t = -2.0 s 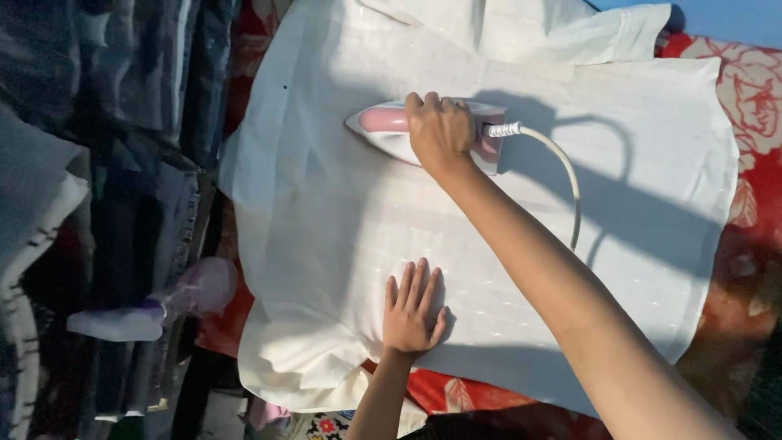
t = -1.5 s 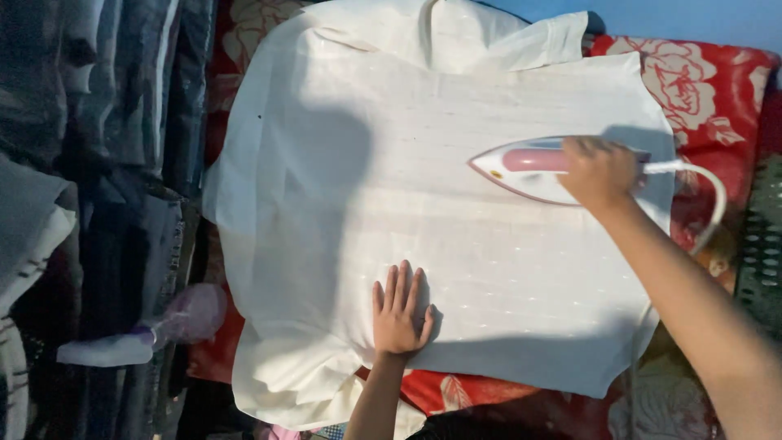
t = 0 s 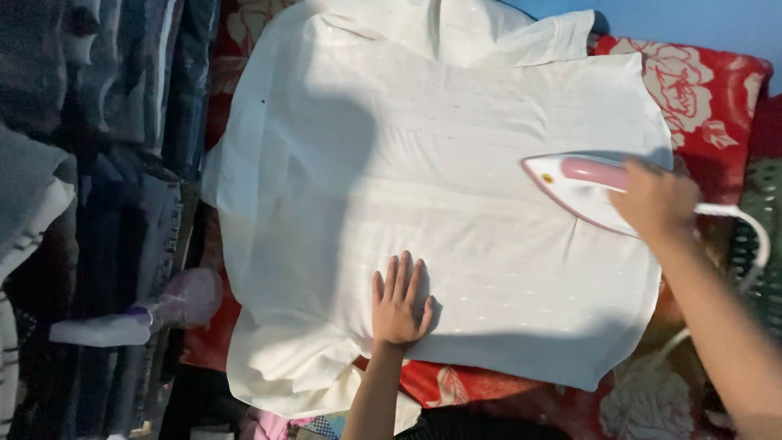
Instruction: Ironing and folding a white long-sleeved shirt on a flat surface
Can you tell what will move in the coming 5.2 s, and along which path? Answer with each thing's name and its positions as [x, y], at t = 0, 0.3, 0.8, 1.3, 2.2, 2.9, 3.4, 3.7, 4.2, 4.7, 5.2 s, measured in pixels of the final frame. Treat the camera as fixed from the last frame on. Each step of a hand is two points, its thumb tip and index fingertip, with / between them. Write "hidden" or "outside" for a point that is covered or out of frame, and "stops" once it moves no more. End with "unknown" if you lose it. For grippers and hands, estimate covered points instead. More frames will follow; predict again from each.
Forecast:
pink and white iron: [605, 191] [604, 196] [562, 186] [523, 254] [443, 266] [278, 253] [277, 280] [280, 294] [320, 289] [423, 331] [410, 301]
left hand: [431, 299]/[418, 260] [429, 297]/[416, 258] [351, 233]/[328, 200] [248, 206]/[241, 179] [240, 231]/[234, 211] [220, 316]/[229, 323] [188, 325]/[200, 326] [196, 324]/[210, 325] [205, 321]/[218, 323] stops
right hand: [618, 183]/[629, 173] [617, 189]/[631, 171] [573, 181]/[586, 171] [535, 256]/[542, 243] [443, 267]/[451, 247] [272, 259]/[274, 251] [263, 280]/[269, 280] [264, 291]/[272, 290] [305, 292]/[310, 289] [421, 350]/[420, 330] [409, 309]/[412, 299]

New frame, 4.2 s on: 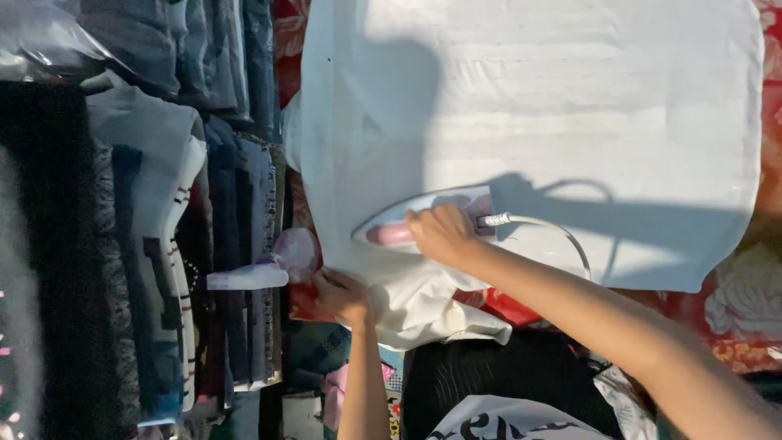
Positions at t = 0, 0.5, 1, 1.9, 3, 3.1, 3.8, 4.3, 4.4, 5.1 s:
pink and white iron: [428, 221] [525, 255] [509, 226] [406, 75] [386, 26] [380, 36] [672, 176] [730, 245] [738, 253] [770, 261]
left hand: [322, 269]/[331, 271] [325, 267]/[331, 270] [327, 264]/[335, 268] [332, 108]/[309, 93] [331, 107]/[302, 91] [332, 106]/[304, 91] [326, 111]/[302, 101] [445, 225]/[419, 190] [443, 274]/[399, 256] [413, 298]/[402, 310]
right hand: [415, 225]/[417, 224] [528, 272]/[521, 255] [510, 234]/[512, 224] [401, 59]/[407, 61] [369, 13]/[373, 23] [364, 19]/[369, 31] [689, 168]/[707, 179] [758, 239]/[770, 255] [762, 248]/[777, 267] [602, 279]/[603, 251]

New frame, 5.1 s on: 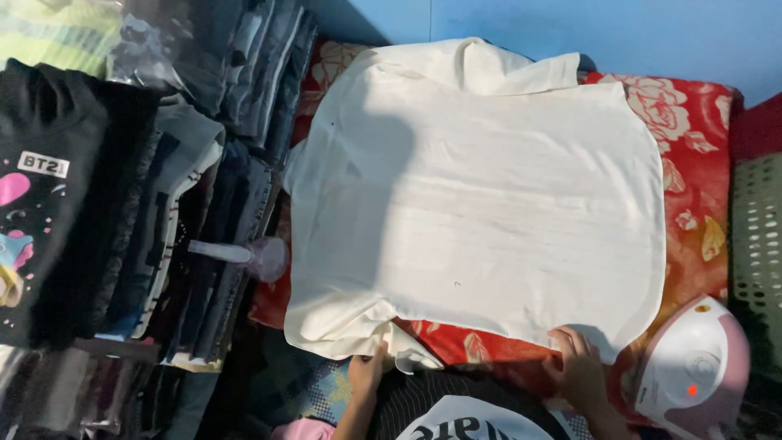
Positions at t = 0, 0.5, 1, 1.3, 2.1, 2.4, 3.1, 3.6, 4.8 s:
white long-sleeved shirt: [474, 202] [479, 178] [491, 172] [491, 179] [485, 176] [487, 174] [483, 174] [474, 170] [471, 170]
left hand: [382, 345]/[372, 357] [322, 311]/[317, 309] [356, 116]/[333, 83] [311, 202]/[306, 205] [311, 232]/[306, 227] [312, 230]/[308, 231] [312, 230]/[306, 222] [396, 231]/[361, 208] [405, 225]/[362, 202]
right hand: [554, 359]/[556, 332] [621, 319]/[631, 303] [636, 237]/[660, 229] [654, 257]/[670, 259] [640, 248]/[659, 263] [640, 251]/[656, 266] [623, 221]/[632, 222] [561, 220]/[593, 202] outside

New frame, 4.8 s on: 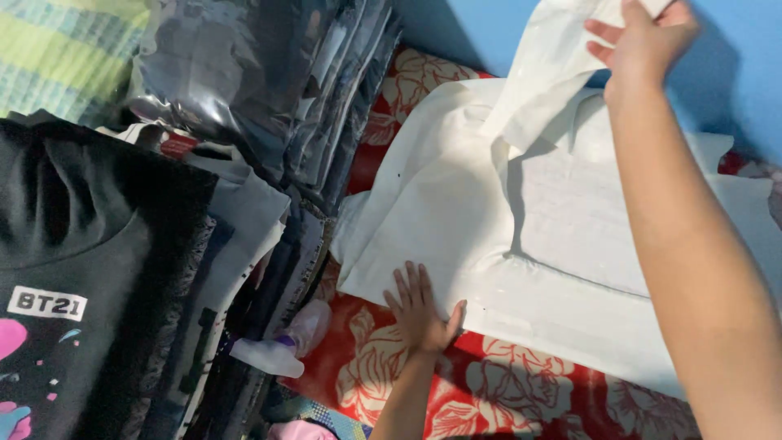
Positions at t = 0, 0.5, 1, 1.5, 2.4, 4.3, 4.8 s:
white long-sleeved shirt: [544, 232] [567, 230] [556, 236] [556, 247] [568, 243] [539, 284] [538, 287]
left hand: [464, 301]/[419, 267] [464, 301]/[420, 266] [459, 308]/[417, 271] [367, 278]/[356, 282] [424, 119]/[419, 85] [405, 241]/[405, 215] [392, 230]/[405, 228]
right hand: [629, 5]/outside [756, 177]/[746, 182] [709, 309]/[718, 307] [746, 365]/[754, 360] [731, 202]/[739, 174] unknown

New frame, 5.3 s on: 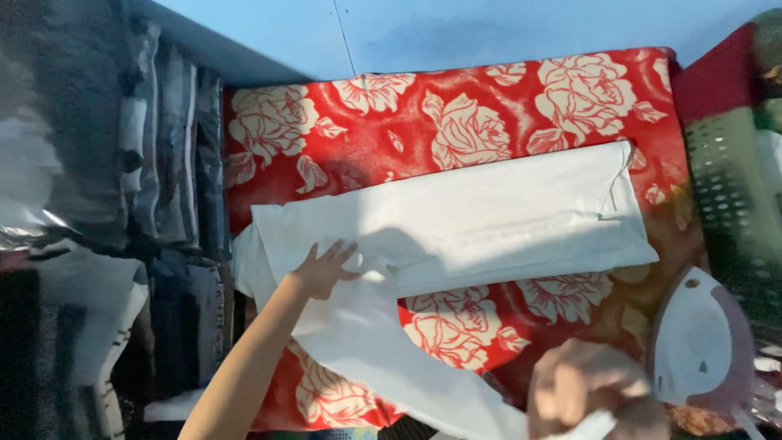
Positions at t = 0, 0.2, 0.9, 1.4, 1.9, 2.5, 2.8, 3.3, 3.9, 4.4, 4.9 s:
white long-sleeved shirt: [440, 238] [444, 234] [446, 238] [449, 235] [444, 234] [450, 227] [446, 223] [466, 237] [442, 222] [459, 226] [459, 231]
left hand: [319, 284]/[356, 275] [329, 264]/[333, 261] [272, 218]/[255, 203] [280, 193]/[273, 194] [353, 222]/[334, 193] [408, 236]/[385, 200] [401, 232]/[380, 198] [273, 200]/[258, 206] [305, 198]/[284, 183] [294, 275]/[260, 316] [293, 297]/[286, 306]
right hand: [610, 432]/[568, 419] [611, 309]/[597, 276] [636, 166]/[643, 179] [643, 157]/[649, 165] [622, 185]/[630, 185] [610, 188]/[616, 197] [557, 198]/[566, 172] [658, 151]/[653, 178] [578, 148]/[607, 133] [303, 215]/[281, 191] [275, 210]/[270, 194]

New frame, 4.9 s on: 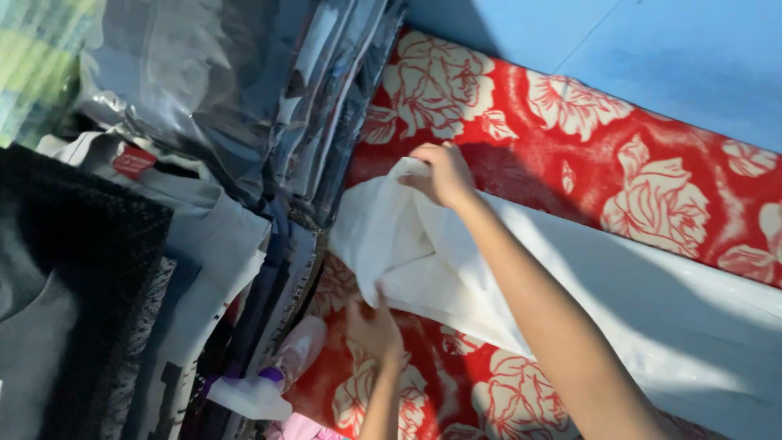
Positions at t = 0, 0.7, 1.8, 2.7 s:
white long-sleeved shirt: [568, 293] [613, 302] [507, 256] [507, 256]
left hand: [384, 290]/[373, 296] [502, 333]/[512, 291] [485, 306]/[453, 290] [492, 335]/[465, 335]
right hand: [404, 186]/[408, 167] [641, 248]/[613, 205] outside outside

